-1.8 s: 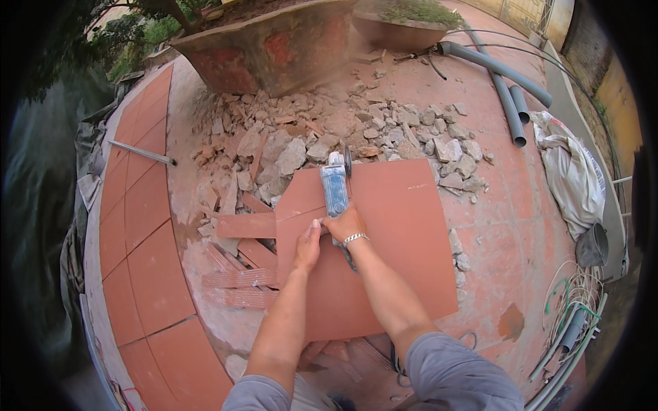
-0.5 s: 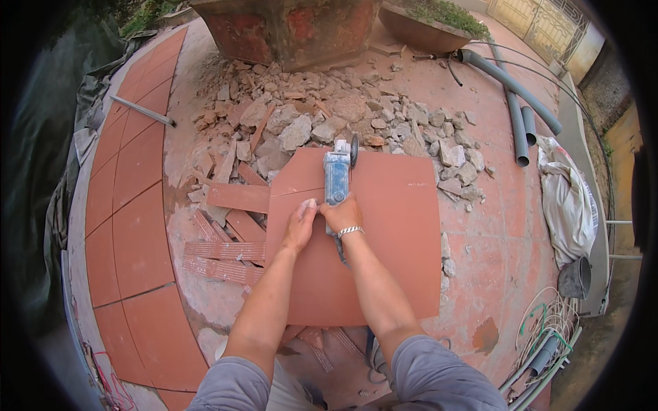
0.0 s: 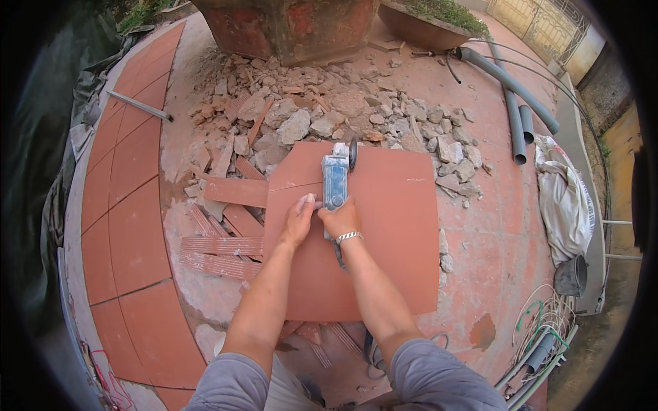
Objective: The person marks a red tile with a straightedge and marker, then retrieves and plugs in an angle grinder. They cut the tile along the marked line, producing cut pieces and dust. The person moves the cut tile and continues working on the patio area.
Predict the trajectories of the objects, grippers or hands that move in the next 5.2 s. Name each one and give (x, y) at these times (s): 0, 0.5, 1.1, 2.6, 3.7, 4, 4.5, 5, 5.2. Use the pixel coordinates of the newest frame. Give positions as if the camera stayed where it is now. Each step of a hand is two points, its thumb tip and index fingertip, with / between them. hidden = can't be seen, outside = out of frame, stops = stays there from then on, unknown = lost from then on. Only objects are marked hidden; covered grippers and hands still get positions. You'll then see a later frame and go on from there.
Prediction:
blue angle grinder: (335, 182) (334, 189) (333, 189) (317, 184) (318, 169) (318, 166) (420, 178) (482, 246) (485, 269)
left hand: (311, 195)/(313, 196) (313, 196)/(313, 198) (313, 196)/(313, 198) (307, 200)/(312, 212) (301, 201)/(308, 216) (302, 202)/(309, 216) (404, 252)/(388, 209) (421, 305)/(426, 272) (357, 282)/(358, 261)
right hand: (323, 211)/(342, 205) (323, 217)/(343, 209) (322, 218)/(342, 210) (325, 209)/(344, 196) (325, 199)/(344, 181) (325, 198)/(344, 180) (406, 199)/(404, 191) (458, 272)/(465, 262) (460, 290)/(476, 283)

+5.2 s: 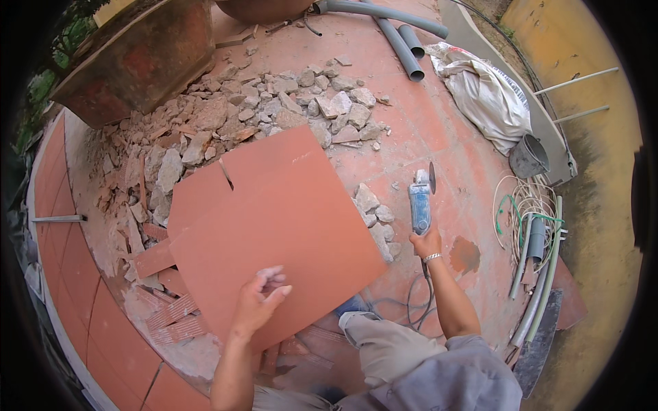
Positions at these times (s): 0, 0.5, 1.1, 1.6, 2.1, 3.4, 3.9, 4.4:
blue angle grinder: (421, 206) (420, 221) (398, 224) (385, 339) hidden hidden hidden hidden
large red notched tile: (272, 234) (270, 241) (272, 236) (296, 214) (282, 254) hidden hidden hidden
left hand: (287, 290)/(279, 269) (200, 306)/(192, 300) (210, 298)/(211, 297) (207, 278)/(212, 283) unknown
right hand: (412, 234)/(426, 218) (413, 251)/(433, 234) (397, 225)/(410, 208) (340, 161)/(345, 171) (291, 180)/(293, 192) unknown

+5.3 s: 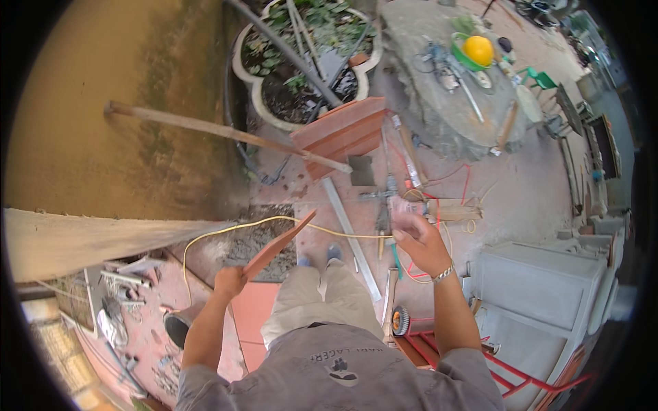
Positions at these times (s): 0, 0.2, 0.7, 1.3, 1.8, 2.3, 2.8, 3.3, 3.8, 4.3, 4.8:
large red notched tile: (269, 250) (270, 231) (271, 197) (267, 192) (268, 190) (269, 189) (269, 190) (270, 188) (264, 186) stops
left hand: (245, 277)/(241, 275) (253, 241)/(253, 240) (259, 200)/(262, 200) (254, 193)/(256, 194) (257, 189)/(258, 189) (256, 187)/(259, 186) (254, 186)/(255, 185) (254, 185)/(255, 183) (280, 228)/(274, 216) (320, 285)/(314, 279) (308, 286)/(306, 284)
right hand: (396, 237)/(396, 225) (403, 283)/(411, 280) (391, 325)/(392, 329) (379, 327)/(378, 331) (377, 326)/(379, 331) (369, 323)/(370, 327) (364, 325)/(365, 332) (360, 322)/(362, 330) (375, 303)/(376, 306) (342, 248)/(346, 245) (320, 227)/(319, 220)

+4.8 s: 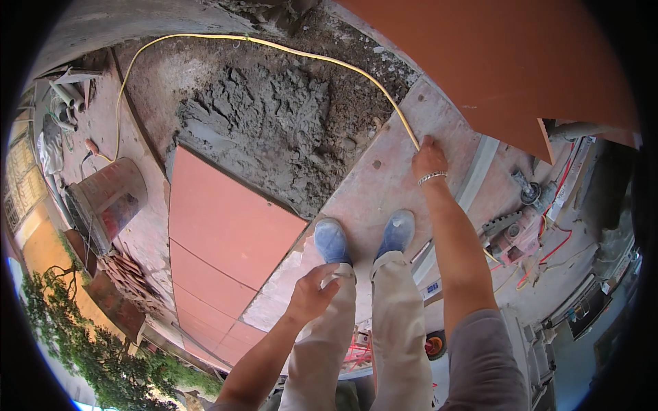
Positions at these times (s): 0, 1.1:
yellow extension cord: (355, 70) (119, 284)
left hand: (339, 283)/(333, 267) (33, 239)/(38, 238)
right hand: (420, 154)/(427, 140) (429, 334)/(429, 328)

